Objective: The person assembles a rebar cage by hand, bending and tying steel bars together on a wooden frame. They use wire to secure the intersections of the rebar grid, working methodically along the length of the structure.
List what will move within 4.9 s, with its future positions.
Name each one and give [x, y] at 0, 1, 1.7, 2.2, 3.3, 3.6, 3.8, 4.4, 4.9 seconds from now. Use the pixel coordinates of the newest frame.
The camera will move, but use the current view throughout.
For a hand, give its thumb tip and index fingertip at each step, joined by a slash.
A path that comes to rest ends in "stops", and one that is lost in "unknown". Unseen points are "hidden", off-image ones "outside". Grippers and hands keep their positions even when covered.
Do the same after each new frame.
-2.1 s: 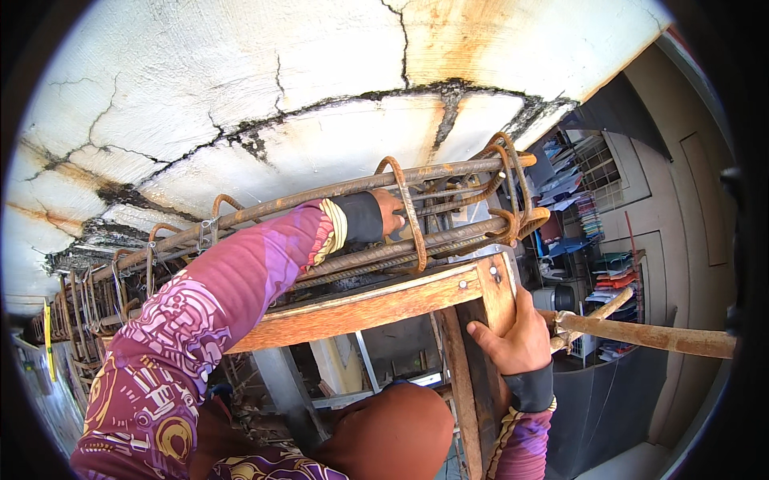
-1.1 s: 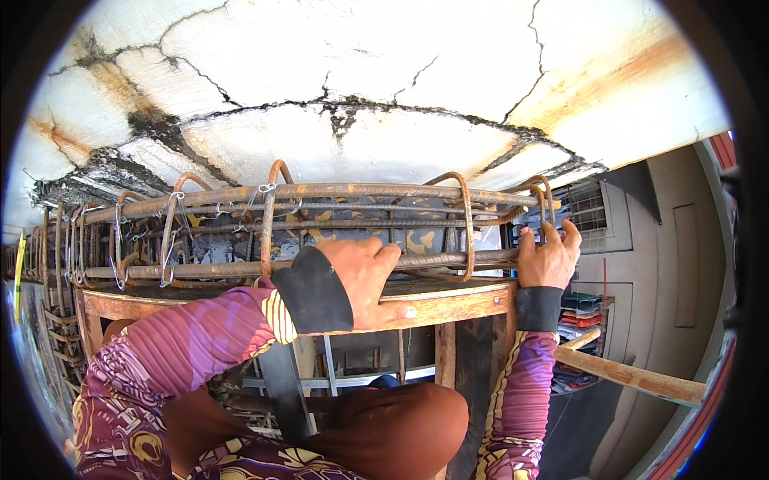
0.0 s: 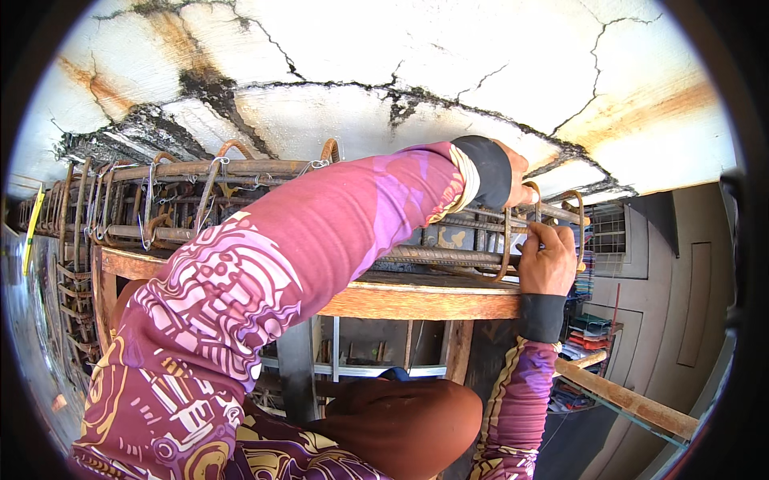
rusty rebar stirrup: [507, 234] [469, 216] [488, 229] [467, 228] [455, 221] [455, 220] [458, 210] [447, 229] [447, 227]
left hand: [530, 200]/[514, 169] [479, 186]/[458, 182] [501, 214]/[467, 195] [482, 208]/[445, 184] [468, 194]/[426, 187] [462, 196]/[439, 177] [440, 166]/[426, 157] [462, 199]/[449, 167] [463, 199]/[449, 170]
right hand: [532, 232]/[536, 227] [460, 229]/[478, 240] [477, 253]/[487, 252] [451, 250]/[467, 248] [440, 245]/[456, 252] [446, 247]/[460, 250] [448, 242]/[459, 248] [467, 234]/[482, 233] [581, 219]/[586, 225]

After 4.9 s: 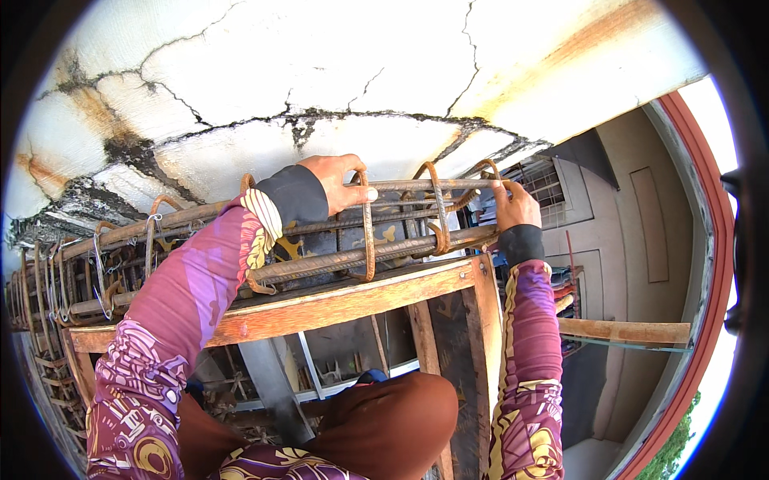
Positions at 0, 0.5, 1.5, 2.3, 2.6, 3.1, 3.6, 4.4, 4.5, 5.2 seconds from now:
rusty rebar stirrup: [499, 184] [496, 182] [495, 195] [504, 199] stops
left hand: [375, 196]/[358, 172] [363, 192]/[347, 172] [363, 190]/[346, 170] [364, 194]/[348, 169] [366, 191]/[349, 167] [367, 192]/[353, 168] [365, 191]/[350, 169] [364, 197]/[349, 173] [365, 196]/[351, 173] [361, 200]/[342, 168]
right hand: [498, 182]/[505, 185] [500, 186]/[500, 188] [501, 208]/[507, 224] [497, 213]/[497, 215] [518, 208]/[510, 222] [508, 205]/[497, 216] [508, 204]/[501, 217] [510, 205]/[502, 219] [512, 205]/[503, 219] [526, 210]/[495, 227]

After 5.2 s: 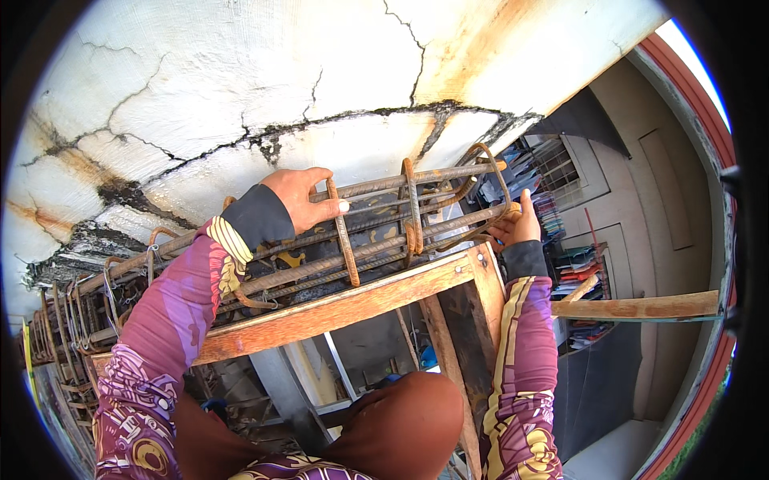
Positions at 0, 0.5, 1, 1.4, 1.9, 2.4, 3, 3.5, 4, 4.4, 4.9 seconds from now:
left hand: [342, 204]/[324, 175] [296, 252]/[291, 208] [68, 370]/[66, 364] [82, 455]/[84, 459] unknown
right hand: [527, 189]/[498, 211] [495, 252]/[499, 253] [460, 246]/[482, 235] [279, 282]/[304, 257] [189, 335]/[202, 312] [179, 339]/[190, 319] [232, 296]/[251, 275] [260, 318]/[285, 308] [263, 326]/[292, 320] [247, 339]/[273, 333] unknown

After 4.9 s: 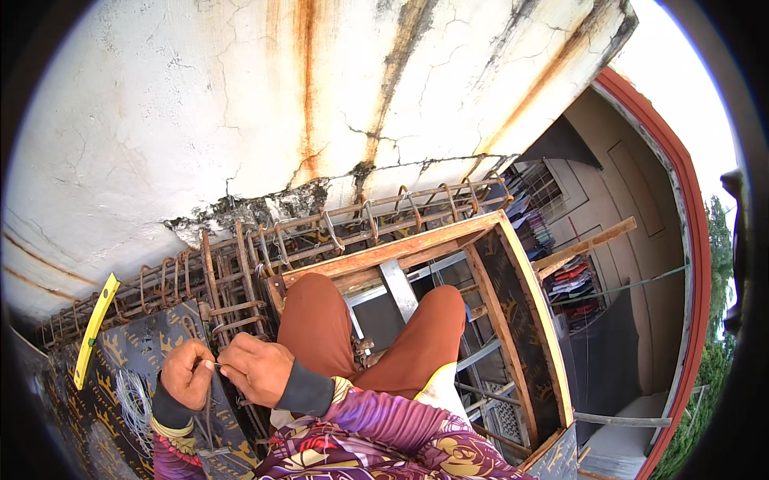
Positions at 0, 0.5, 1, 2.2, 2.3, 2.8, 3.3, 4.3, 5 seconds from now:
short piece of tie wire: [215, 364] [230, 317] [249, 317] [299, 281] [294, 286] [296, 301] [302, 295] hidden [305, 365]
left hand: [209, 362]/[207, 365] [267, 357]/[204, 305] [281, 361]/[240, 308] [304, 347]/[280, 309] [284, 336]/[279, 310] [287, 352]/[299, 341] [292, 350]/[304, 343] [306, 369]/[297, 341] [307, 402]/[310, 374]
right hand: [227, 374]/[225, 360] [246, 328]/[251, 322] [258, 303]/[246, 312] [313, 278]/[304, 289] [316, 270]/[313, 290] [297, 267]/[304, 265] [313, 261]/[302, 273] [310, 272]/[295, 306] [295, 267]/[281, 320]

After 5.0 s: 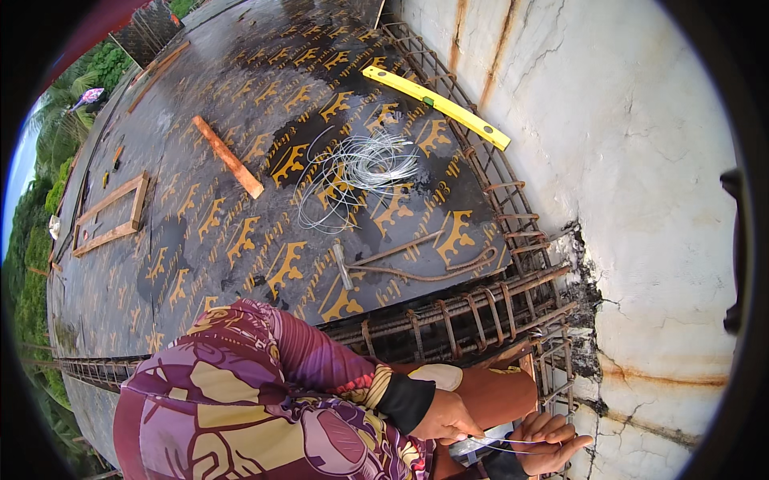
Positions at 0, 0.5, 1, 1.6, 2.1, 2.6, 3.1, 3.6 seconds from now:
short piece of tie wire: [505, 444] [489, 366] [449, 389] [469, 347] [416, 232] [395, 156] [462, 156] [665, 454]
hooked steel tying rod: [395, 250] [395, 250] [395, 250] [395, 250] [425, 231] [392, 168] [457, 162] [615, 451]
left hand: [459, 436]/[485, 437] [441, 359]/[447, 361] [423, 374]/[431, 380] [449, 356]/[448, 369] [406, 241]/[404, 240] [389, 176]/[388, 179] [436, 181]/[435, 182] [655, 449]/[652, 447]
right hand: [587, 441]/[554, 435] [529, 374]/[537, 365] [472, 407]/[475, 403] [496, 345]/[500, 347] [498, 364]/[510, 362] [465, 357]/[477, 354] [404, 300]/[425, 287] [578, 420]/[582, 418]

